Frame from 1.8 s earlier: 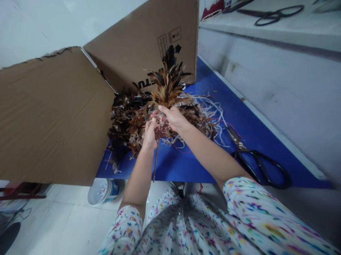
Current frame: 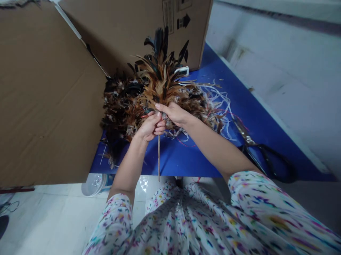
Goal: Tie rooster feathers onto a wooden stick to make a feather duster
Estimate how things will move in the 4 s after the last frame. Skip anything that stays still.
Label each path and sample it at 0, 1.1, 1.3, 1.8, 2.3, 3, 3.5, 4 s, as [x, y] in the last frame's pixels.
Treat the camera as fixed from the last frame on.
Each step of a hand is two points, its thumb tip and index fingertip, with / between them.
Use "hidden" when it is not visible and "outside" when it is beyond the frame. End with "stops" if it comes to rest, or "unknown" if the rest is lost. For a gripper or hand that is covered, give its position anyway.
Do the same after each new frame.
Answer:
feather duster on wooden stick: [161, 84] [113, 94] [115, 94] [114, 92] [105, 92] [109, 93] [125, 91] [120, 102]
left hand: [162, 111]/[161, 120] [124, 108]/[128, 114] [126, 109]/[131, 114] [125, 108]/[130, 114] [119, 109]/[125, 115] [123, 109]/[129, 115] [136, 109]/[141, 117] [131, 120]/[136, 128]
right hand: [154, 105]/[152, 114] [174, 107]/[173, 105] [172, 107]/[170, 102] [183, 98]/[178, 93] [155, 97]/[150, 95] [163, 88]/[161, 83] [181, 103]/[180, 98] [188, 106]/[188, 106]

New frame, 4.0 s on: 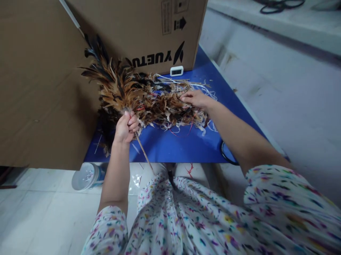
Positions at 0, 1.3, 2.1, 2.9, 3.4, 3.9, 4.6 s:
feather duster on wooden stick: [118, 90] [147, 94] [162, 91] [168, 87] [166, 90] [162, 91] [167, 91]
small brown feather tuft: hidden [189, 87] [171, 104] hidden hidden hidden hidden
left hand: [128, 109]/[132, 116] [155, 112]/[158, 118] [166, 109]/[168, 117] [171, 109]/[172, 120] [171, 112]/[169, 120] [166, 114]/[166, 122] [167, 122]/[166, 124]
right hand: [181, 101]/[181, 100] [183, 100]/[185, 98] [167, 116]/[174, 116] [172, 117]/[177, 117] [172, 120]/[175, 120] [168, 116]/[170, 116] [157, 112]/[157, 116]

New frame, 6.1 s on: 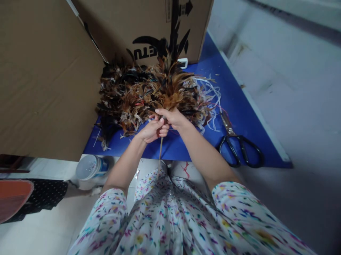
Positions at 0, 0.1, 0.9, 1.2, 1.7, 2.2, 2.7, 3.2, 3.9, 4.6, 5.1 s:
feather duster on wooden stick: [169, 89] [168, 88] [127, 68] [131, 73] [129, 76] [136, 79] [153, 83] [158, 81] [162, 79] [156, 84] [159, 82]
left hand: [167, 117]/[165, 124] [166, 118]/[165, 125] [134, 92]/[139, 97] [135, 94]/[140, 99] [135, 97]/[138, 100] [140, 98]/[143, 101] [153, 101]/[155, 105] [155, 98]/[157, 102] [159, 95]/[160, 97] [153, 100]/[154, 104] [155, 100]/[156, 103]
right hand: [153, 110]/[157, 114] [152, 111]/[155, 115] [172, 111]/[172, 106] [175, 106]/[173, 107] [177, 101]/[177, 100] [185, 96]/[185, 90] [165, 117]/[168, 118] [171, 113]/[172, 111] [176, 96]/[176, 93] [171, 116]/[166, 113] [169, 104]/[168, 104]

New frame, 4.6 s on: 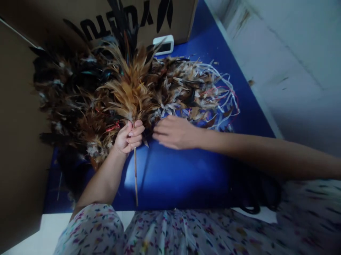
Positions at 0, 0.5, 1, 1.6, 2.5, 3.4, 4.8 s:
feather duster on wooden stick: [130, 94] [134, 91] [136, 88] [145, 102] [134, 99] [124, 92] [134, 122]
left hand: [131, 118]/[133, 127] [134, 118]/[136, 125] [138, 113]/[142, 120] [147, 122]/[150, 128] [138, 121]/[142, 128] [132, 115]/[140, 122] [136, 150]/[140, 151]
right hand: [161, 142]/[154, 136] [156, 125]/[153, 122] [160, 123]/[156, 122] [162, 134]/[155, 132] [158, 141]/[151, 137] [149, 130]/[145, 125] unknown

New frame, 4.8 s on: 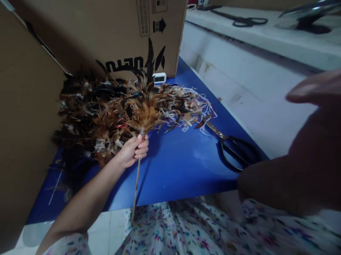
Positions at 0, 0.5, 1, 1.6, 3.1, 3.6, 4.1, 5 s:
feather duster on wooden stick: [144, 113] [146, 117] [147, 119] [136, 115] [139, 116] [122, 110] [115, 108] [141, 91]
left hand: [144, 136]/[147, 140] [145, 139]/[148, 143] [146, 140]/[148, 145] [139, 134]/[141, 138] [140, 137]/[144, 141] [128, 129]/[133, 133] [123, 126]/[127, 131] [144, 112]/[147, 118]

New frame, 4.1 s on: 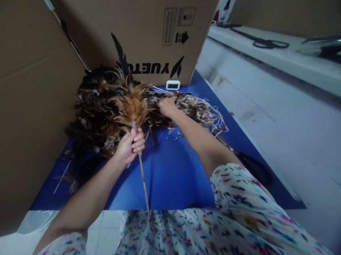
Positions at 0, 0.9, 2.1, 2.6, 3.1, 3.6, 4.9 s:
feather duster on wooden stick: [132, 108] [160, 96] [166, 100] [167, 98] [167, 97] [171, 99] [176, 100]
brown feather tuft with long plume: hidden hidden [206, 88] [206, 93] [216, 99] [205, 102] [182, 108]
left hand: [137, 127]/[140, 132] [160, 116]/[163, 122] [166, 119]/[167, 126] [161, 118]/[168, 123] [162, 118]/[170, 124] [161, 114]/[173, 126] [177, 130]/[171, 133]
right hand: [160, 108]/[159, 108] [183, 107]/[180, 107] [190, 104]/[194, 97] [187, 106]/[194, 106] [198, 112]/[196, 107] [182, 117]/[186, 115] [167, 120]/[171, 120]

